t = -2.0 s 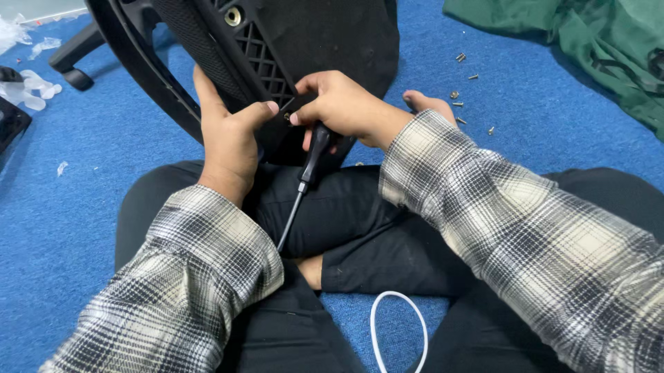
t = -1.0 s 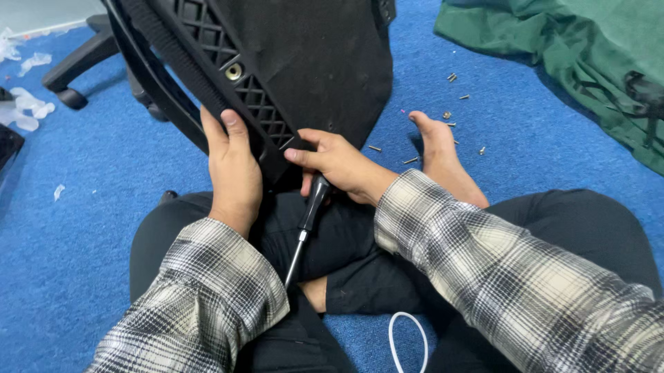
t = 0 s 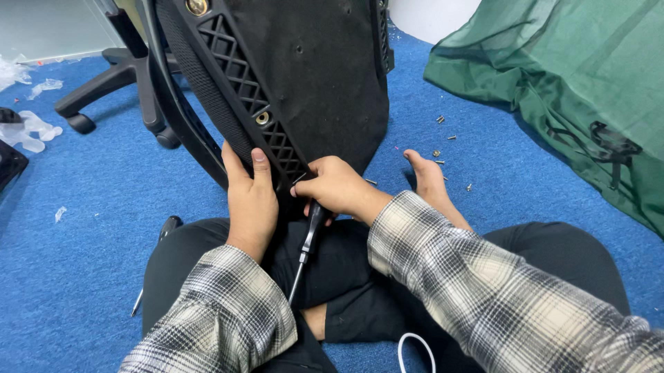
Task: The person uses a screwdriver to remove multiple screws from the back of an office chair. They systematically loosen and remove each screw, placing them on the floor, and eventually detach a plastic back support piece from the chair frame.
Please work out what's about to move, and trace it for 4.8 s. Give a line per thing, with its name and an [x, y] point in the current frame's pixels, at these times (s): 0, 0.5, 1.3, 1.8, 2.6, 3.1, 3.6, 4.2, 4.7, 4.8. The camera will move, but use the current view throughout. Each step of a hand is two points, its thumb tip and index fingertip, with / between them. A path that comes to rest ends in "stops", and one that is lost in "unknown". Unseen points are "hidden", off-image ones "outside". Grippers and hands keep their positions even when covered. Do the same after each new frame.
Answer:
black-handled screwdriver: [305, 254] [310, 254] [354, 217] [334, 222] [336, 213] [300, 198] [285, 199] [383, 199] [390, 235] [374, 238]
black padded chair seat: [306, 78] [307, 79] [310, 80] [323, 73] [351, 51] [354, 60] [363, 61] [339, 70] [336, 91] [336, 91]
black plastic lattice armrest: [239, 114] [240, 114] [237, 115] [258, 120] [260, 116] [235, 106] [232, 107] [245, 113] [244, 127] [243, 130]
small metal screw: [197, 5] [197, 5] [197, 5] [197, 5] [197, 5] hidden hidden [388, 95] hidden hidden
left hand: [257, 151]/[230, 135] [268, 152]/[233, 134] [267, 152]/[232, 133] [269, 150]/[259, 126] [321, 100]/[218, 42] [307, 100]/[208, 30] [308, 97]/[204, 34] [309, 101]/[201, 39] [271, 104]/[246, 63] [271, 111]/[241, 36]
right hand: [293, 190]/[300, 186] [299, 184]/[312, 197] [308, 156]/[316, 134] [269, 145]/[286, 116] [319, 120]/[318, 98] [244, 44]/[278, 74] [251, 53]/[275, 83] [398, 97]/[398, 112] [379, 155]/[389, 157] [350, 150]/[378, 130]

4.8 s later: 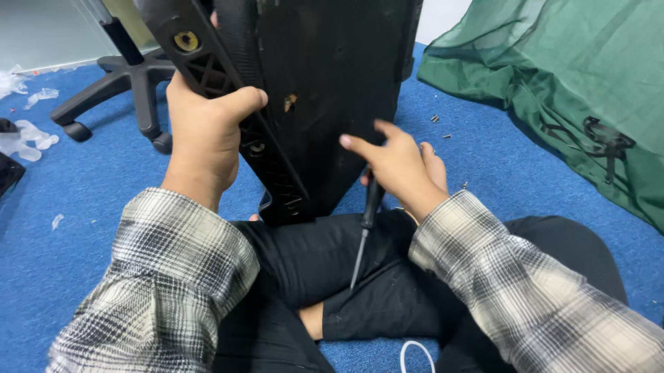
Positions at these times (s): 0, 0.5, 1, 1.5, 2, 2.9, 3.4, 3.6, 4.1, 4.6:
black-handled screwdriver: [366, 228] [321, 194] [338, 208] [326, 208] [367, 229] [409, 144] [393, 171] [398, 176] [390, 178] [398, 179]
black padded chair seat: [327, 78] [355, 47] [378, 58] [366, 61] [361, 61] [232, 63] [233, 68] [242, 71] [246, 65] [254, 73]
black plastic lattice armrest: [233, 114] [223, 106] [164, 159] [200, 173] [128, 164] stops
left hand: [261, 94]/[232, 21] [246, 94]/[233, 91] [180, 146]/[167, 165] [250, 182]/[229, 193] [330, 152]/[294, 116] [121, 143]/[132, 141] [171, 124]/[100, 109] [215, 141]/[146, 163] [300, 157]/[275, 156] [348, 194]/[336, 176]
right hand: [342, 139]/[371, 122] [295, 52]/[364, 40] [320, 69]/[389, 46] [297, 73]/[405, 38] [325, 97]/[379, 64] [402, 81]/[409, 46] [402, 85]/[410, 75] [404, 87]/[412, 79] [409, 86]/[415, 75] [430, 104]/[425, 102]

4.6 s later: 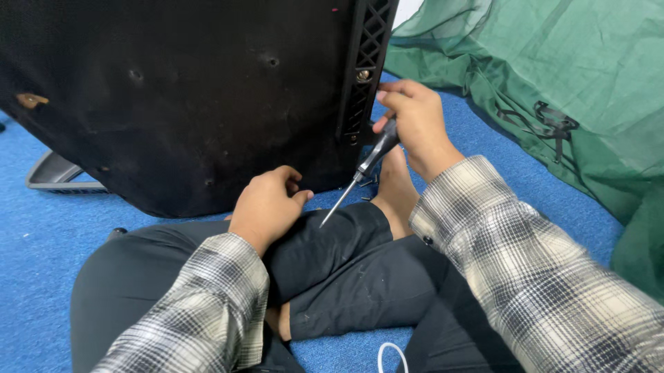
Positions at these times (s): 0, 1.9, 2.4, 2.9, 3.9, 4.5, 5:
black-handled screwdriver: [359, 175] [374, 162] [378, 164] [382, 181] [380, 187] [380, 179] [379, 171]
black padded chair seat: [197, 73] [185, 67] [172, 56] [168, 59] [175, 66] [174, 63] [168, 57]
left hand: [309, 194]/[295, 176] [276, 12]/outside [285, 9]/outside [287, 14]/outside [292, 15]/outside [299, 0]/outside outside
right hand: [384, 98]/[380, 96] [399, 183]/[376, 189] [395, 189]/[380, 194] [403, 199]/[383, 207] [395, 200]/[374, 208] [392, 185]/[379, 198] [385, 174]/[417, 130]

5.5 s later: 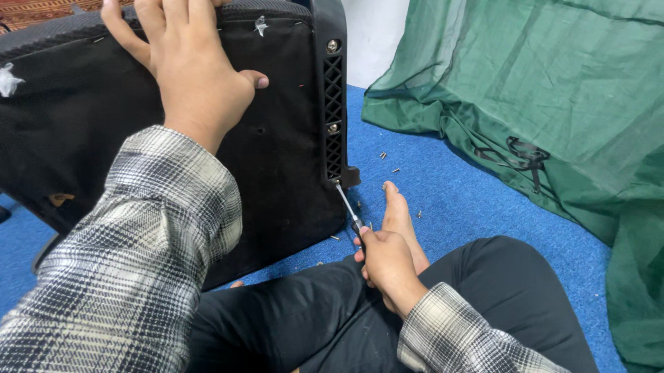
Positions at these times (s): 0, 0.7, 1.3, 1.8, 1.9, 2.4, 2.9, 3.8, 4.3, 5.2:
left hand: [268, 73]/outside [270, 79]/[226, 10] [275, 74]/[228, 9] [274, 73]/[228, 9] [273, 73]/[228, 11] [266, 71]/[223, 7] [263, 69]/[222, 6] [262, 70]/[221, 4] [261, 68]/[219, 1] [260, 71]/[217, 9]
right hand: [366, 231]/[358, 245] [363, 216]/[355, 227] [359, 218]/[378, 188] [355, 216]/[388, 183] [353, 215]/[383, 184] [354, 217]/[377, 194] [353, 214]/[360, 215] [355, 210]/[362, 202] [353, 209]/[360, 208] [359, 212]/[357, 217]

